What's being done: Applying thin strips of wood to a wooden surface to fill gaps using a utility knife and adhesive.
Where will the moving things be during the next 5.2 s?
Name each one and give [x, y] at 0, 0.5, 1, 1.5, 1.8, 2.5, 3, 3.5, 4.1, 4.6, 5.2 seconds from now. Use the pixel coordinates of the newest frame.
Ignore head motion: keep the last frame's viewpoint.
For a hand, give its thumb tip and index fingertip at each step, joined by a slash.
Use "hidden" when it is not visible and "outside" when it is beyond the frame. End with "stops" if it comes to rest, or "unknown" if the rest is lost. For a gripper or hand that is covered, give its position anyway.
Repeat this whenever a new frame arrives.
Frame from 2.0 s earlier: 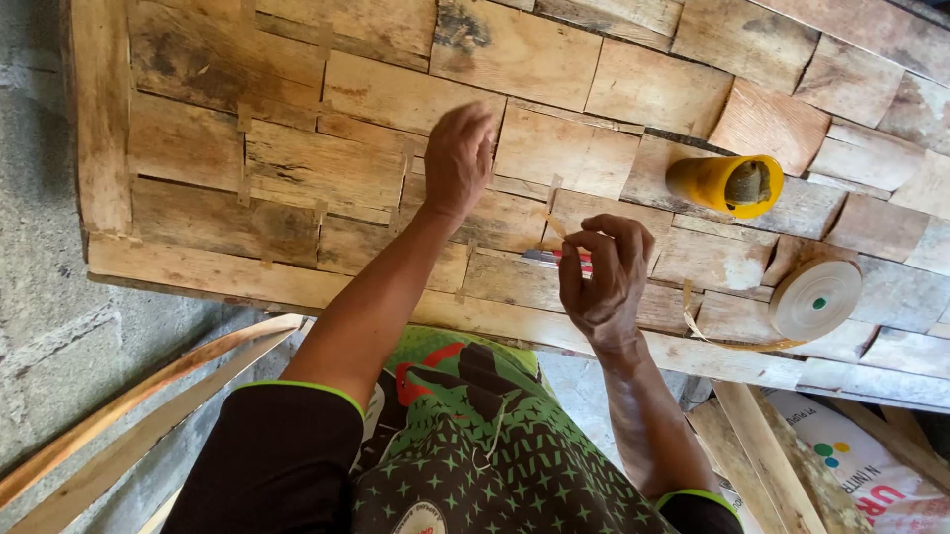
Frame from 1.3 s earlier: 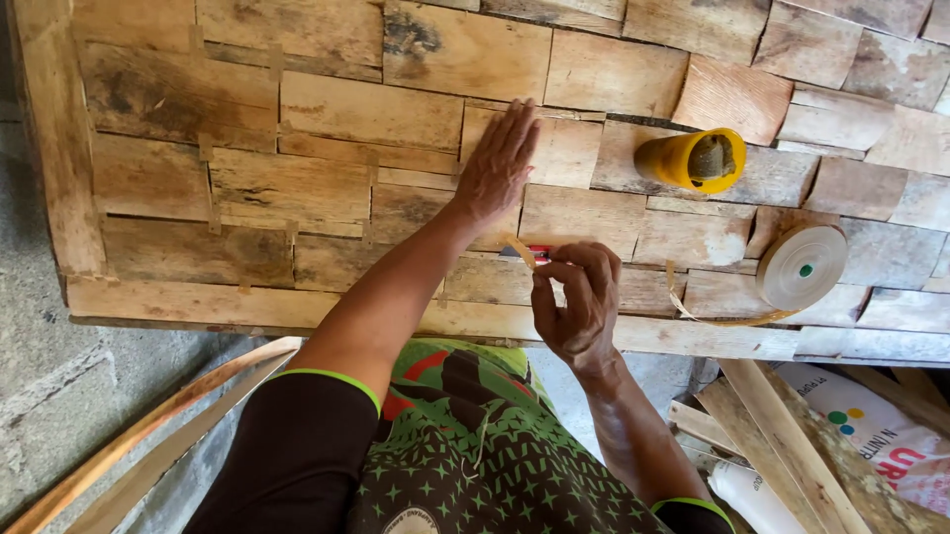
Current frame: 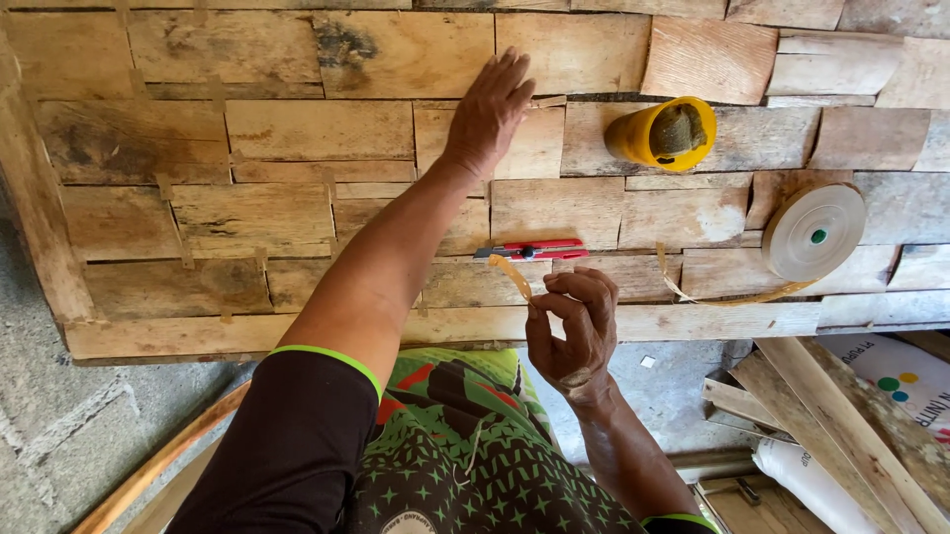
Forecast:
short strip of brown tape: [512, 273] [515, 264] [517, 260] [512, 241] [473, 230] [449, 237] [425, 178] [407, 135] [403, 105] stops
left hand: [515, 98]/[533, 80] [537, 93]/[546, 95] [539, 101]/[537, 101] [491, 116]/[491, 86] [459, 150]/[443, 104] [461, 146]/[442, 98] [415, 158]/[437, 153] [407, 142]/[414, 147] [411, 110]/[422, 121] [398, 107]/[410, 129] [396, 109]/[404, 127]
right hand: [534, 299]/[539, 298] [537, 293]/[542, 290] [537, 288]/[542, 286] [536, 267]/[540, 264] [502, 256]/[504, 255] [473, 258]/[474, 254] [446, 217]/[444, 216] [416, 109]/[413, 114] [397, 83]/[396, 85] stops

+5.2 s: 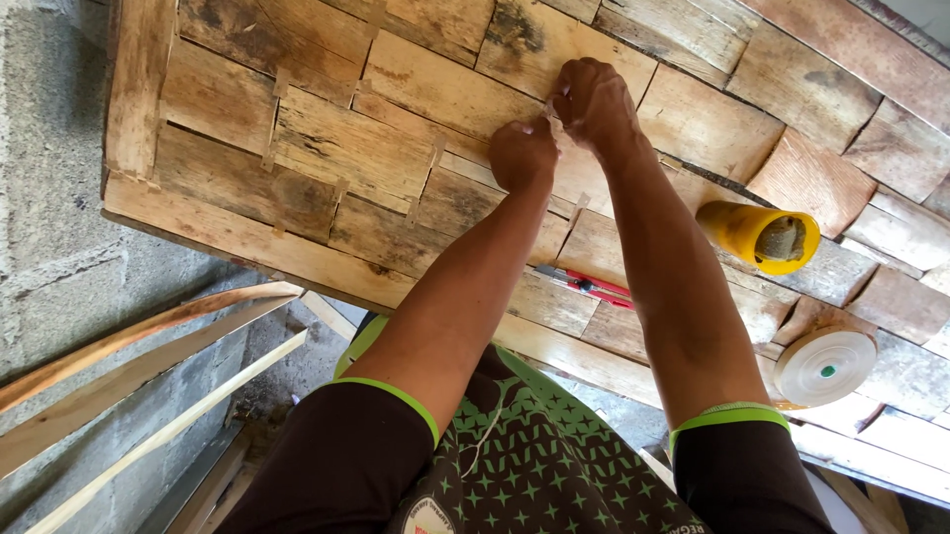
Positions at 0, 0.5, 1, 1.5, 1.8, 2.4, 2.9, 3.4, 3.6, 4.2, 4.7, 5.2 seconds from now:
red utility knife: [586, 285] [586, 285] [586, 285] [586, 285] [586, 285] [604, 287] [595, 141] [580, 132] [580, 132] [600, 166] [516, 265] [537, 268]
short strip of brown tape: [552, 117] [545, 113] [545, 111] [549, 112] [554, 115] [554, 121] [546, 119] [543, 125] [541, 124] [428, 210] [326, 289] [340, 325]
left hand: [543, 114]/[538, 131] [539, 122]/[531, 135] [538, 123]/[539, 150] [534, 121]/[520, 129] [549, 122]/[546, 147] [541, 123]/[543, 146] [541, 135]/[545, 142] [540, 133]/[545, 135] [538, 130]/[543, 132] [505, 124]/[507, 126] [302, 282]/[316, 276] [324, 311]/[335, 305]
right hand: [560, 96]/[559, 94] [555, 93]/[581, 73] [554, 88]/[582, 80] [591, 176]/[600, 152] [585, 314]/[608, 277] [605, 297]/[612, 284] [612, 156]/[615, 152] [597, 146]/[603, 142] [599, 150]/[604, 144] [615, 171]/[616, 166] [526, 284]/[532, 233] [515, 216]/[538, 171]

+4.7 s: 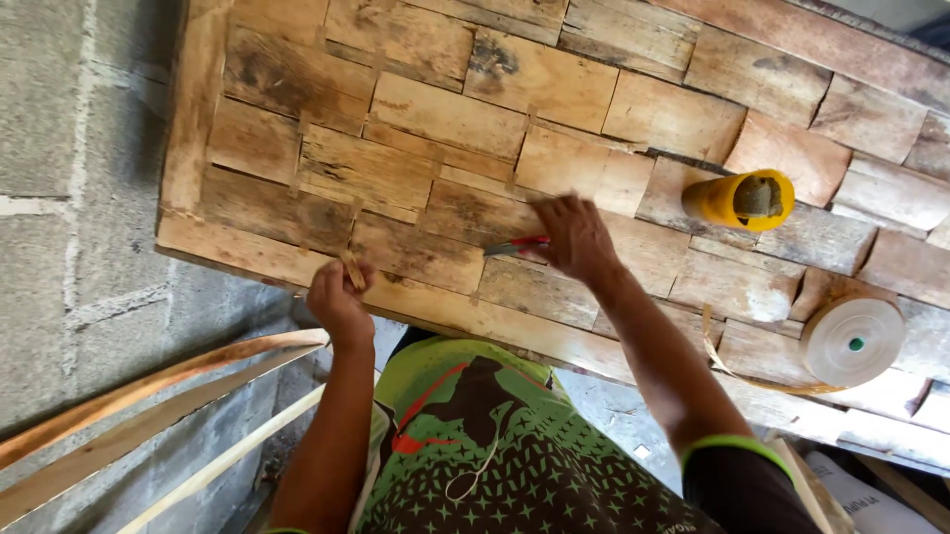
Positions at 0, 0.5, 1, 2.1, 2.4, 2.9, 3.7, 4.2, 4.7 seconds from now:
red utility knife: [522, 245] [544, 248] stops
short strip of brown tape: [353, 271] [367, 302] [383, 279] hidden hidden hidden hidden hidden hidden
yellow cup with sponge: [741, 200] [741, 200] [741, 200] [742, 214] [751, 220] stops
thin wood sliver: [591, 138] [591, 138] [591, 138] [591, 138] [591, 138] [612, 146] [615, 151] stops
left hand: [333, 265]/[345, 260] [353, 288]/[362, 284] [381, 289]/[383, 275] [515, 264]/[499, 230] [566, 210]/[543, 159] [588, 188]/[614, 135] stops
right hand: [531, 249]/[530, 197] [514, 193]/[529, 149] [674, 246]/[751, 262] [696, 210]/[753, 210] [702, 229]/[777, 230] [632, 156]/[635, 148] [633, 159]/[634, 157] [634, 162]/[632, 159] [638, 165]/[631, 159]

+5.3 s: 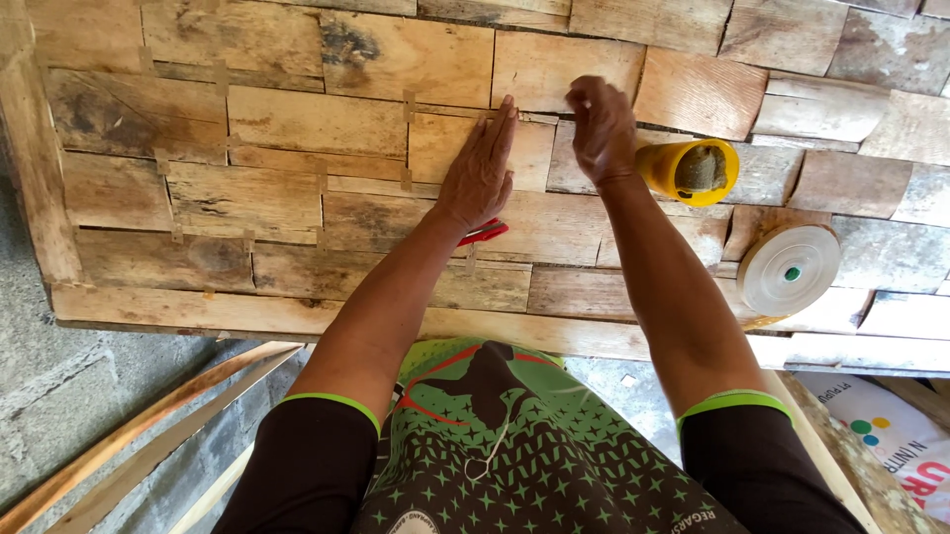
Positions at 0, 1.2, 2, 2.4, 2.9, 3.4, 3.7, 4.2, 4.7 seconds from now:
red utility knife: [481, 233] [481, 233] [481, 233] [481, 233] [481, 233] [460, 250] [461, 259] [723, 279] [743, 72]
right hand: [573, 99]/[574, 90] [577, 95]/[594, 54] [583, 82]/[601, 37] [580, 97]/[600, 50] [573, 169]/[547, 166] [473, 261]/[468, 235] [486, 263]/[484, 252] [687, 290]/[683, 275] [717, 87]/[725, 78]

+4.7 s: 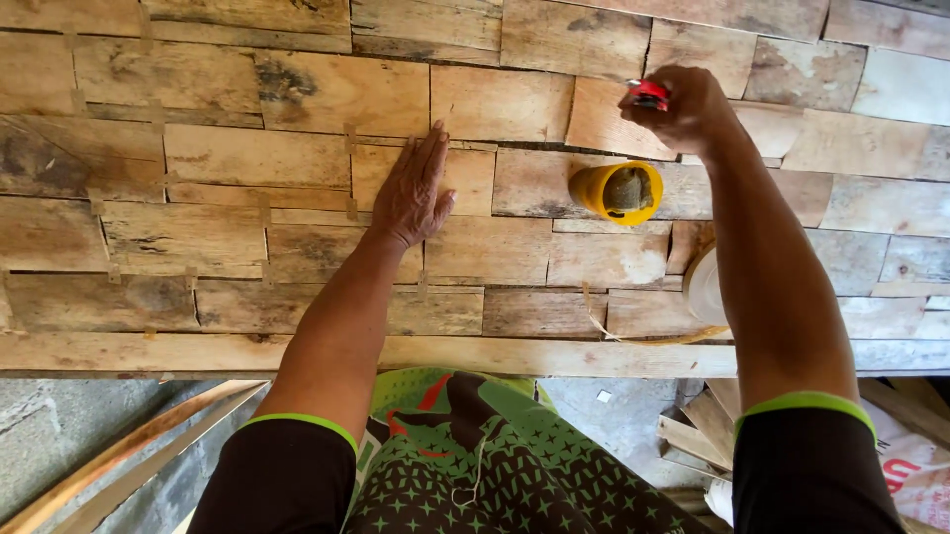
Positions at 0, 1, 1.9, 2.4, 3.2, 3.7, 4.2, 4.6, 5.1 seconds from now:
red utility knife: [647, 95] [575, 106] [604, 77] [604, 83] [607, 88] [607, 87] [737, 114] [663, 243] [643, 264]
left hand: [453, 193]/[444, 132] [454, 192]/[445, 131] [455, 193]/[444, 135] [455, 191]/[443, 133] [454, 193]/[442, 133] [453, 191]/[442, 134] [448, 185]/[434, 129] [467, 149]/[459, 105] [581, 115]/[576, 50]
right hand: [629, 110]/[635, 101] [578, 120]/[573, 107] [608, 91]/[617, 75] [610, 97]/[625, 84] [622, 98]/[626, 91] [623, 93]/[629, 88] [738, 140]/[732, 142] [654, 253]/[671, 245] [664, 259]/[679, 260]

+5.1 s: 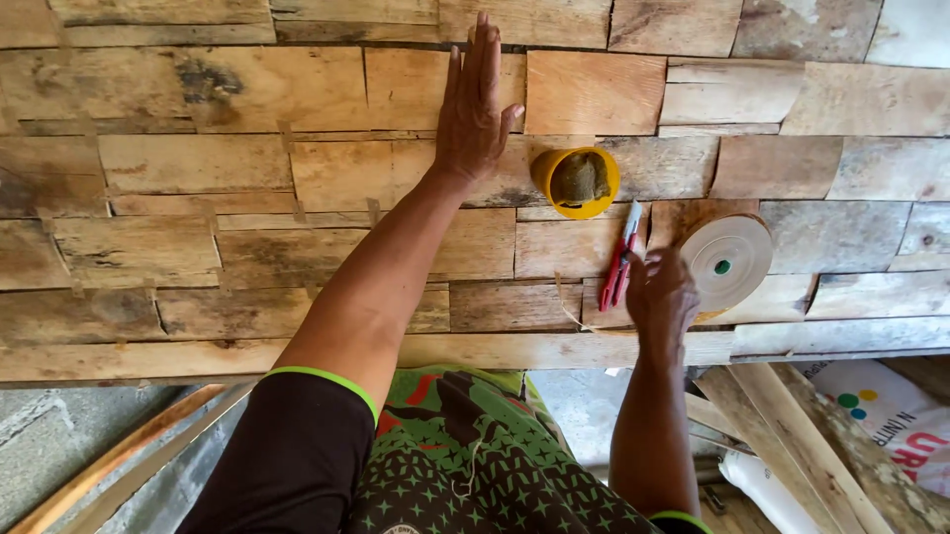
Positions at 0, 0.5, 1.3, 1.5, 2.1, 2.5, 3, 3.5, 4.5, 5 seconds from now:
left hand: [522, 102]/[493, 32] [519, 91]/[482, 29] [521, 92]/[462, 22] [521, 93]/[461, 23] [523, 101]/[459, 28] [544, 125]/[463, 32] [527, 90]/[451, 27] [521, 86]/[451, 23] [539, 97]/[464, 24] [540, 97]/[468, 24]
right hand: [632, 257]/[650, 257] [639, 98]/[666, 61] [651, 100]/[665, 69] [648, 90]/[662, 78] [661, 83]/[665, 88] [658, 82]/[661, 85] [663, 81]/[665, 83] [658, 78]/[667, 82] [650, 108]/[661, 91] [650, 109]/[661, 89]

